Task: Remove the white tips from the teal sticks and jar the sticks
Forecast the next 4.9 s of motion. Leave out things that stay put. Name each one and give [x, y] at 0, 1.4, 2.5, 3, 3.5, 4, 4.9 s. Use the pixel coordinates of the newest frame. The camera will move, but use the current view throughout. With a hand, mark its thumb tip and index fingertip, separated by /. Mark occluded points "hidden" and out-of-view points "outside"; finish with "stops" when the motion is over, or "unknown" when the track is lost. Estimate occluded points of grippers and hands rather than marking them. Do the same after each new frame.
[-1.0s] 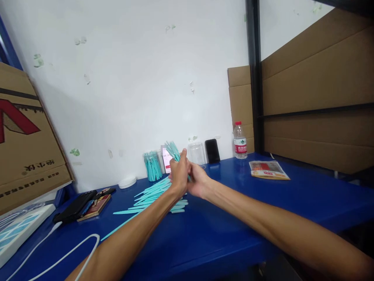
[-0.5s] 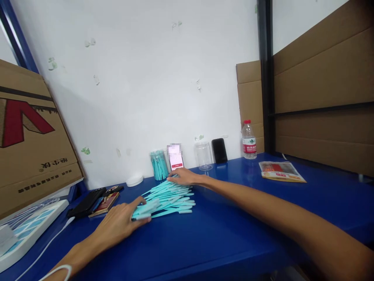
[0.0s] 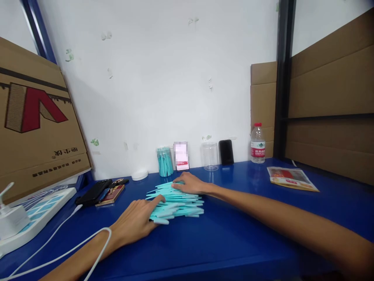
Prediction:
large bunch of teal sticks: [164, 212] [170, 243] [182, 233] stops
small bunch of teal sticks: hidden hidden [206, 165] [207, 165] [208, 165] [209, 166] [187, 163]
left hand: [164, 216]/[165, 204] [154, 248]/[166, 231] [220, 164]/[210, 172] [219, 166]/[211, 174] [215, 164]/[208, 172] [215, 166]/[209, 172] [190, 161]/[184, 172]
right hand: [172, 186]/[172, 184] [213, 236]/[214, 239] [211, 148]/[213, 159] [214, 149]/[218, 161] [213, 148]/[215, 157] [215, 148]/[215, 160] [253, 124]/[252, 142]

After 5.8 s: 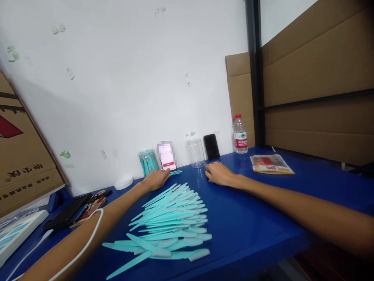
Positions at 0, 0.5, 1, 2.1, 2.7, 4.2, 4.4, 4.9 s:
small bunch of teal sticks: hidden hidden [179, 192] [179, 169] [188, 161] [176, 166] [165, 166] [168, 170]
handful of white tips: hidden hidden hidden hidden hidden hidden [223, 147] [221, 170]
left hand: [171, 176]/[168, 175] [168, 176]/[164, 178] [180, 185]/[171, 196] [191, 174]/[184, 176] [201, 162]/[197, 169] [177, 163]/[169, 176] [163, 169]/[157, 181] [168, 170]/[166, 173]
right hand: [208, 172]/[210, 176] [203, 171]/[211, 173] [201, 168]/[209, 169] [192, 143]/[186, 149] [193, 143]/[199, 156] [222, 120]/[222, 138] [212, 138]/[219, 150] [211, 167]/[214, 170]

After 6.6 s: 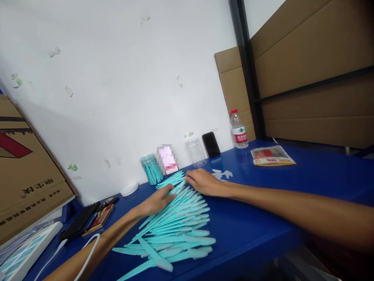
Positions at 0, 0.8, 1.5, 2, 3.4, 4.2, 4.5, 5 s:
small bunch of teal sticks: [176, 190] [182, 172] [186, 166] [187, 164] [190, 168] [171, 170] [173, 169] [180, 172]
handful of white tips: hidden hidden hidden hidden hidden [208, 167] [213, 174] [219, 177]
right hand: [186, 178]/[190, 182] [180, 161]/[182, 165] [190, 145]/[198, 158] [188, 145]/[190, 152] [189, 154]/[206, 157] [204, 169]/[213, 170] [208, 172]/[209, 173] [200, 157]/[203, 160]

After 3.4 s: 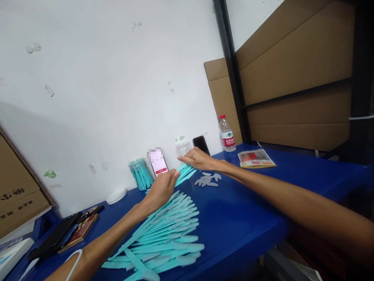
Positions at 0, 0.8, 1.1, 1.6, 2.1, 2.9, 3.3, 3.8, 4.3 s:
small bunch of teal sticks: [180, 173] [162, 175] [163, 174] [170, 177] [159, 178] [161, 188] stops
small bunch of teal sticks: hidden hidden hidden hidden hidden hidden hidden [152, 254] [159, 266]
handful of white tips: hidden [198, 171] [202, 177] [207, 181] stops
left hand: [180, 172]/[174, 184] [162, 177]/[155, 188] [165, 177]/[165, 183] [168, 181]/[166, 187] [157, 178]/[156, 182] [147, 212]/[153, 201] [131, 267]/[148, 222] [140, 253]/[151, 223] outside/[151, 255]
right hand: [179, 159]/[196, 161] [195, 173]/[203, 174] [198, 176]/[199, 176] [190, 161]/[193, 164] [204, 172]/[203, 172] [254, 186]/[256, 189] [209, 168]/[209, 168] [195, 163]/[200, 165] outside/[183, 252]

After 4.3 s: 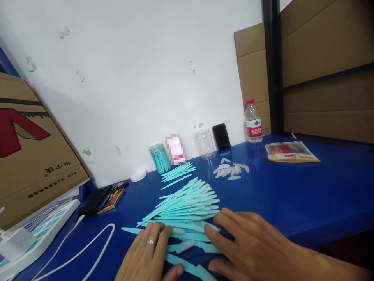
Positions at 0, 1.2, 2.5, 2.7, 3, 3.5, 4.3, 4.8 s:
small bunch of teal sticks: [181, 240] [184, 241] [150, 235] [120, 185] [103, 161] [91, 166] [115, 183] [107, 183]
single teal stick: hidden hidden hidden hidden [126, 185] [137, 173] [126, 139] hidden
left hand: [180, 264]/[173, 229] [184, 278]/[182, 256] [143, 234]/[145, 234] [125, 187]/[125, 194] [102, 153]/[109, 162] [89, 155]/[97, 163] [103, 159]/[120, 162] [103, 163]/[106, 171]
right hand: [212, 260]/[205, 233] [206, 258]/[199, 245] [223, 237]/[209, 224] [176, 178]/[170, 174] [133, 190]/[135, 187] [133, 175]/[136, 175] [122, 143]/[127, 149] [117, 172]/[121, 175]

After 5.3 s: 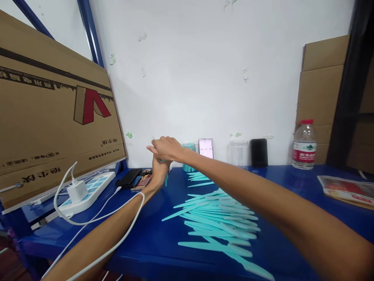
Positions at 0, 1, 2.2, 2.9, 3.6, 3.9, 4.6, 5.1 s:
small bunch of teal sticks: [163, 162] [169, 173] [237, 166] [240, 169] [244, 165] [244, 165] [220, 161] [204, 161]
handful of white tips: hidden hidden hidden hidden hidden hidden [273, 166] [269, 177]
right hand: [149, 148]/[156, 147] [164, 156]/[165, 159] [245, 147]/[250, 160] [243, 150]/[257, 164] [247, 147]/[264, 159] [245, 145]/[263, 156] [262, 157]/[280, 167] [271, 174]/[273, 178]

